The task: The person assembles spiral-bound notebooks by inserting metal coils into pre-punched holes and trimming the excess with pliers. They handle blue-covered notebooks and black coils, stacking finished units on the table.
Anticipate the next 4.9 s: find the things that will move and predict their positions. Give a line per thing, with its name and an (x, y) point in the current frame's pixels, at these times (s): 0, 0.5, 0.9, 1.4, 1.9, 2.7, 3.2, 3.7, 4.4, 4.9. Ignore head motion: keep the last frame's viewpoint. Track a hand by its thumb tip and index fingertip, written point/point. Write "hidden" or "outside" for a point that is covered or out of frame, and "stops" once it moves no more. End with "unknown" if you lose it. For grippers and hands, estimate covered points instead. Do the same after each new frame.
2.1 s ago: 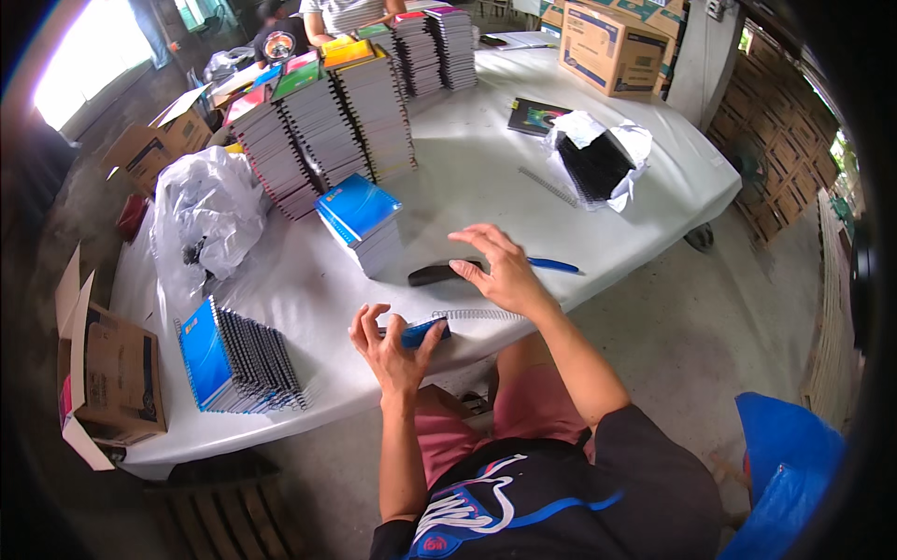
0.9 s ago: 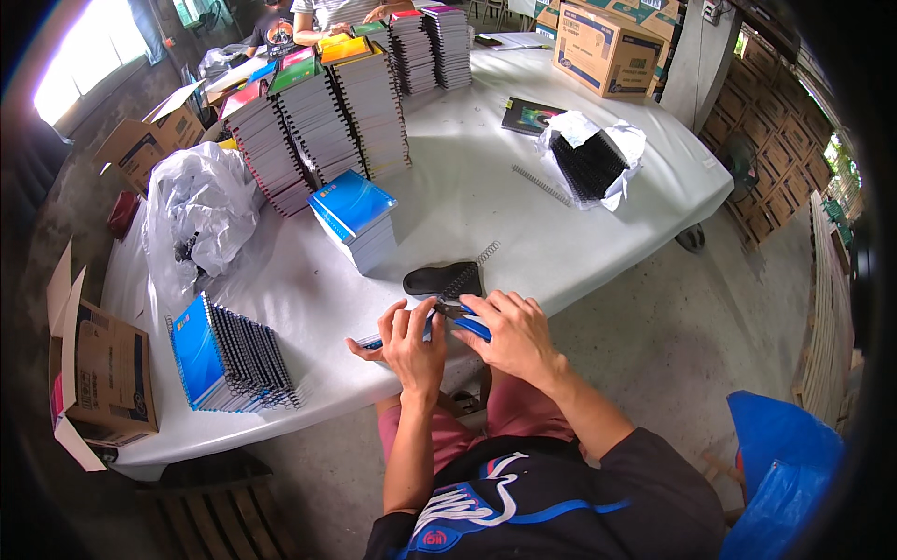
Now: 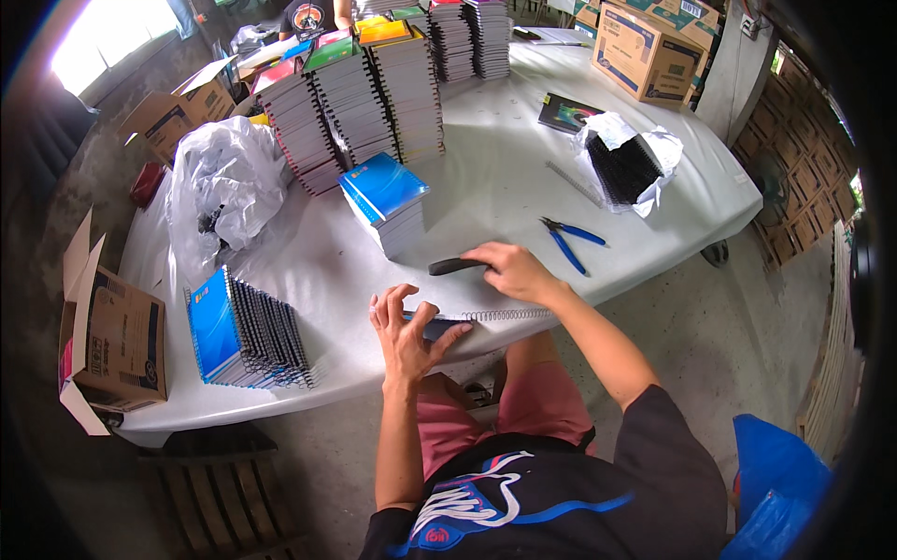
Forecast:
blue notebook: (432, 329) (442, 319) (443, 315) (465, 311) (466, 319) (467, 304) (443, 290) (434, 272) (366, 302) (210, 330)
blue-handled pliers: (568, 238) (568, 238) (568, 238) (568, 238) (568, 238) (563, 239) (477, 315) (480, 351) (576, 257) (576, 257)
black rubber pad: (460, 265) (473, 277) (469, 298) (473, 276) (465, 280) (494, 266) stops
black spiral coil: (505, 315) (509, 308) (496, 324) (494, 309) (479, 315) (470, 288) (450, 281) (445, 271) (362, 273) (237, 312)
left hand: (465, 327)/(434, 313) (463, 322)/(432, 315) (468, 319)/(429, 307) (481, 315)/(428, 286) (481, 322)/(421, 298) (435, 298)/(407, 280) (434, 302)/(352, 287) (434, 305)/(377, 307) (328, 342)/(290, 320) (211, 369)/(193, 358)
right hand: (482, 277)/(466, 260) (496, 281)/(474, 277) (475, 296)/(459, 293) (481, 282)/(470, 271) (482, 289)/(462, 280) (561, 262)/(577, 227) (475, 347)/(465, 306) (503, 341)/(460, 333) (414, 292)/(414, 238) (230, 297)/(224, 245)

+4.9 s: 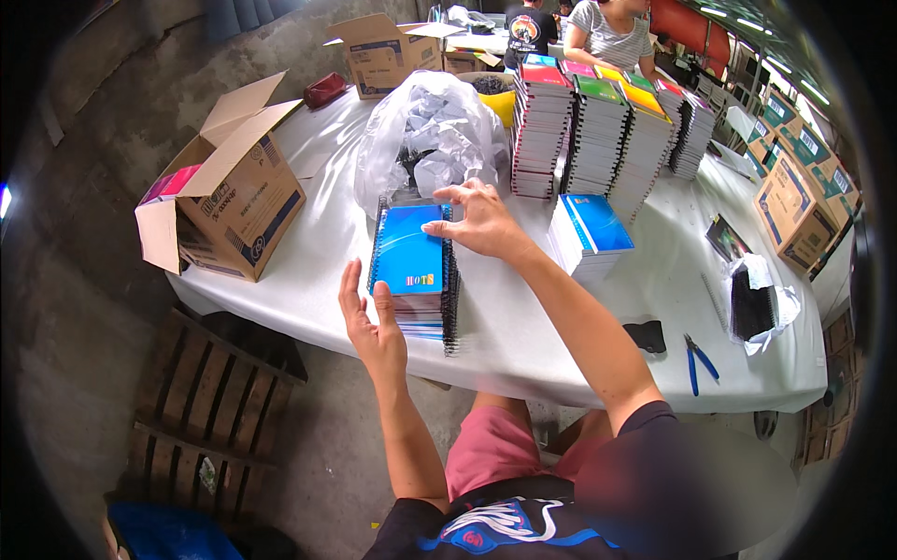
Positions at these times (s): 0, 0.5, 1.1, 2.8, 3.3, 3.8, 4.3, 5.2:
blue notebook: (596, 223) (596, 223) (610, 203) (570, 335) (570, 342) (589, 340) (588, 338) (591, 350)
black rubber pad: (645, 336) (645, 336) (645, 336) (645, 336) (645, 336) (645, 336) (645, 336) (626, 357)
black spiral coil: (712, 301) (712, 301) (712, 301) (662, 368) (657, 368) (648, 358) (643, 355) (646, 380)
left hand: (377, 284)/(355, 263) (364, 285)/(359, 257) (500, 347)/(463, 314) (606, 349)/(582, 333) (603, 358)/(580, 338) (619, 359)/(604, 334) (615, 360)/(597, 339) (614, 369)/(592, 341)
right hand: (426, 233)/(440, 185) (445, 195)/(460, 177) (606, 218)/(626, 202) (611, 354)/(609, 334) (618, 357)/(613, 341) (637, 353)/(633, 344) (635, 343)/(627, 338) (632, 357)/(626, 348)

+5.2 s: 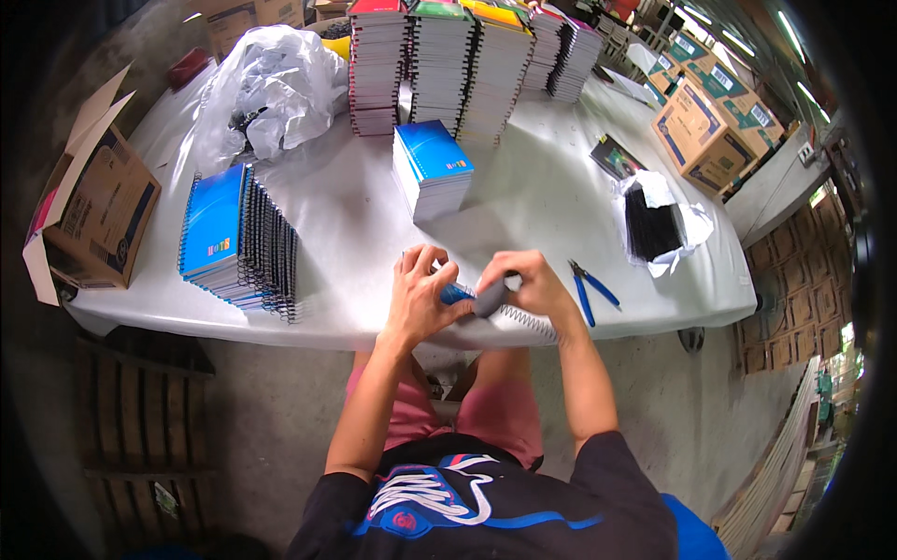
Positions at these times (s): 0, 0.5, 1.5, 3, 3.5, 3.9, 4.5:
blue notebook: (451, 291) (458, 287) (468, 296) (442, 243) (435, 241) (430, 242) (384, 242)
blue-handled pliers: (589, 286) (589, 286) (589, 286) (475, 308) (472, 308) (464, 340) (534, 281)
black rubber pad: (493, 294) (484, 263) (471, 255) (528, 245) stops
black spiral coil: (521, 318) (506, 301) (490, 298) (451, 245) (448, 239) (448, 241) (388, 210)
left hand: (483, 309)/(450, 281) (480, 302)/(442, 268) (484, 310)/(427, 245) (435, 275)/(349, 241) (424, 275)/(360, 245) (423, 276)/(378, 262) (308, 279)/(290, 250)
right hand: (501, 293)/(490, 284) (486, 279)/(476, 266) (464, 270)/(458, 259) (471, 340)/(481, 278) (467, 336)/(476, 285) (485, 342)/(446, 328) (456, 249)/(455, 204)

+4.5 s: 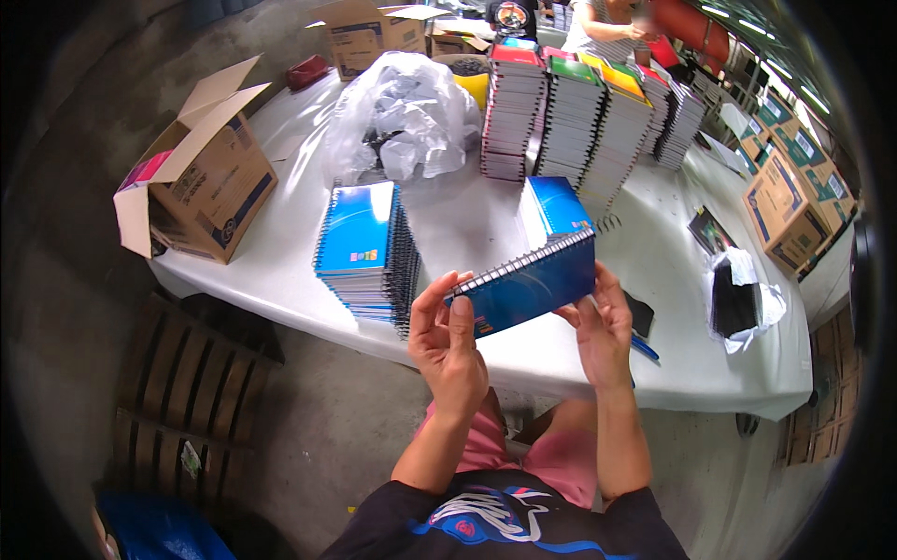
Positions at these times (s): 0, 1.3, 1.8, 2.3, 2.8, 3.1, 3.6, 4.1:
blue notebook: (527, 286) (360, 223) stops
blue notebook: (559, 204) (559, 204) (571, 206) (545, 295) (528, 322) stops
black spiral coil: (530, 258) (328, 221) (328, 221) hidden hidden hidden hidden hidden
bunch of black spiral coils: hidden hidden hidden hidden (724, 296) (723, 287) (658, 284) (683, 297)
left hand: (458, 304)/(443, 275) (344, 271)/(310, 246) (416, 323)/(378, 292) (515, 291)/(517, 284) (519, 326)/(526, 320) (519, 328)/(529, 321) (560, 345)/(532, 321) (561, 337)/(538, 324)
right hand: (580, 302)/(583, 262) (390, 163)/(395, 156) (587, 212)/(602, 214) (643, 299)/(646, 284) (712, 312)/(743, 301) (716, 304)/(741, 279) (645, 289)/(673, 267) (663, 287)/(667, 272)

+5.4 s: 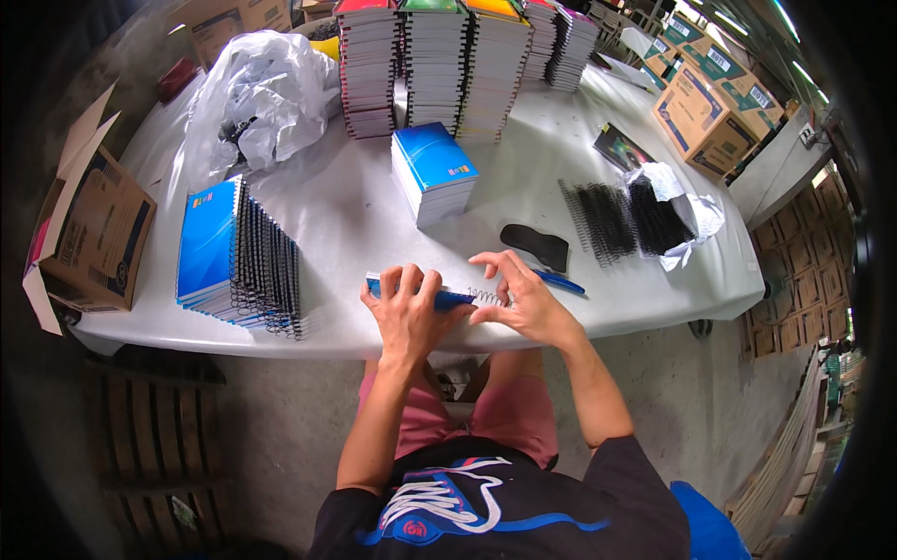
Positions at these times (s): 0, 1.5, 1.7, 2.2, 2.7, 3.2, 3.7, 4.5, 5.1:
blue notebook: (423, 294) (428, 299) (434, 299) (437, 299) (443, 302) (440, 300) (435, 265) (421, 246) (390, 264)
blue-handled pliers: (556, 283) (556, 283) (556, 283) (556, 283) (556, 283) (556, 283) (545, 289) (452, 340) (564, 294)
black rubber pad: (535, 246) (482, 270) (476, 269) (477, 272) (466, 265) (440, 264) (473, 242) stops
black spiral coil: (492, 297) (499, 315) (497, 314) (490, 308) (479, 306) (461, 301) (442, 259) (440, 242) (378, 234)
left hand: (467, 306)/(436, 288) (466, 313)/(428, 290) (470, 313)/(430, 291) (460, 307)/(418, 284) (463, 311)/(399, 264) (460, 308)/(396, 265) (422, 281)/(406, 276) (420, 288)/(408, 287) (345, 298)/(295, 273)
right hand: (478, 288)/(478, 283) (496, 284)/(482, 270) (490, 283)/(472, 272) (490, 279)/(472, 273) (471, 274)/(455, 262) (451, 266)/(445, 254) (546, 303)/(558, 275) (473, 324)/(445, 315) (439, 245)/(440, 200)

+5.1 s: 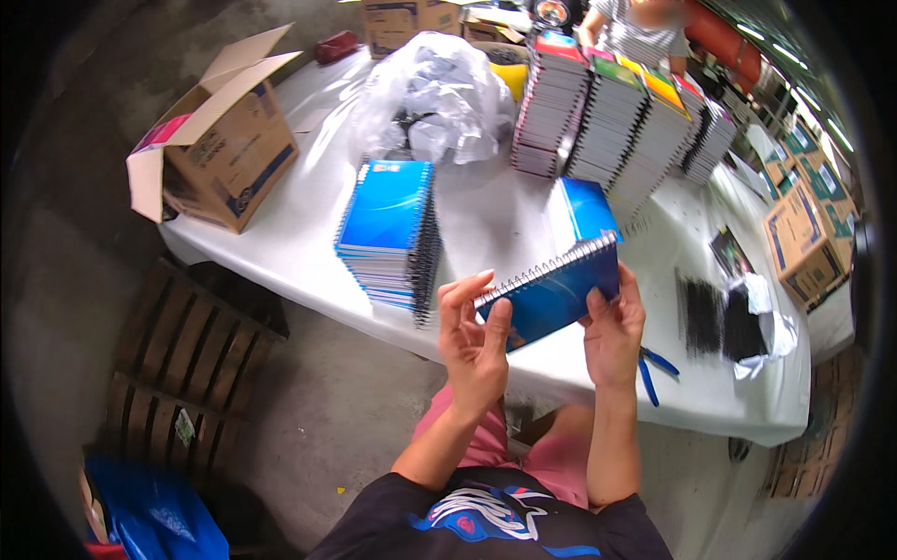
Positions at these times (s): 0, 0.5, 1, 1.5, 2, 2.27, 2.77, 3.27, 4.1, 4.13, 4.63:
blue notebook: (551, 291) (389, 200) stops
blue notebook: (590, 207) (590, 207) (590, 207) (587, 202) (532, 334) (541, 333) (535, 338) (542, 341) stops
black rubber pad: (605, 298) (605, 298) (605, 298) (605, 298) (605, 298) (605, 298) (605, 298) (605, 298) (606, 364) (596, 350) (609, 333)
black spiral coil: (552, 263) (355, 193) stops
black spiral coil: (680, 300) (680, 300) (680, 300) (680, 300) (675, 288) (673, 288) (605, 352) (604, 361) (617, 378) stops
left hand: (508, 306)/(472, 269) (358, 243)/(336, 219) (367, 246)/(339, 224) (479, 313)/(424, 266) (533, 327)/(536, 319) (583, 362)/(550, 323) (574, 351)/(557, 335) (577, 362)/(553, 330) (579, 364)/(544, 333) stops
right hand: (590, 290)/(598, 253) (406, 173)/(416, 140) (580, 184)/(601, 168) (602, 225)/(614, 224) (670, 285)/(681, 273) (675, 291)/(675, 265) (597, 353)/(596, 340) (594, 352)/(592, 338) (607, 352)/(605, 340) (598, 353)/(595, 342) (612, 349)/(607, 337)

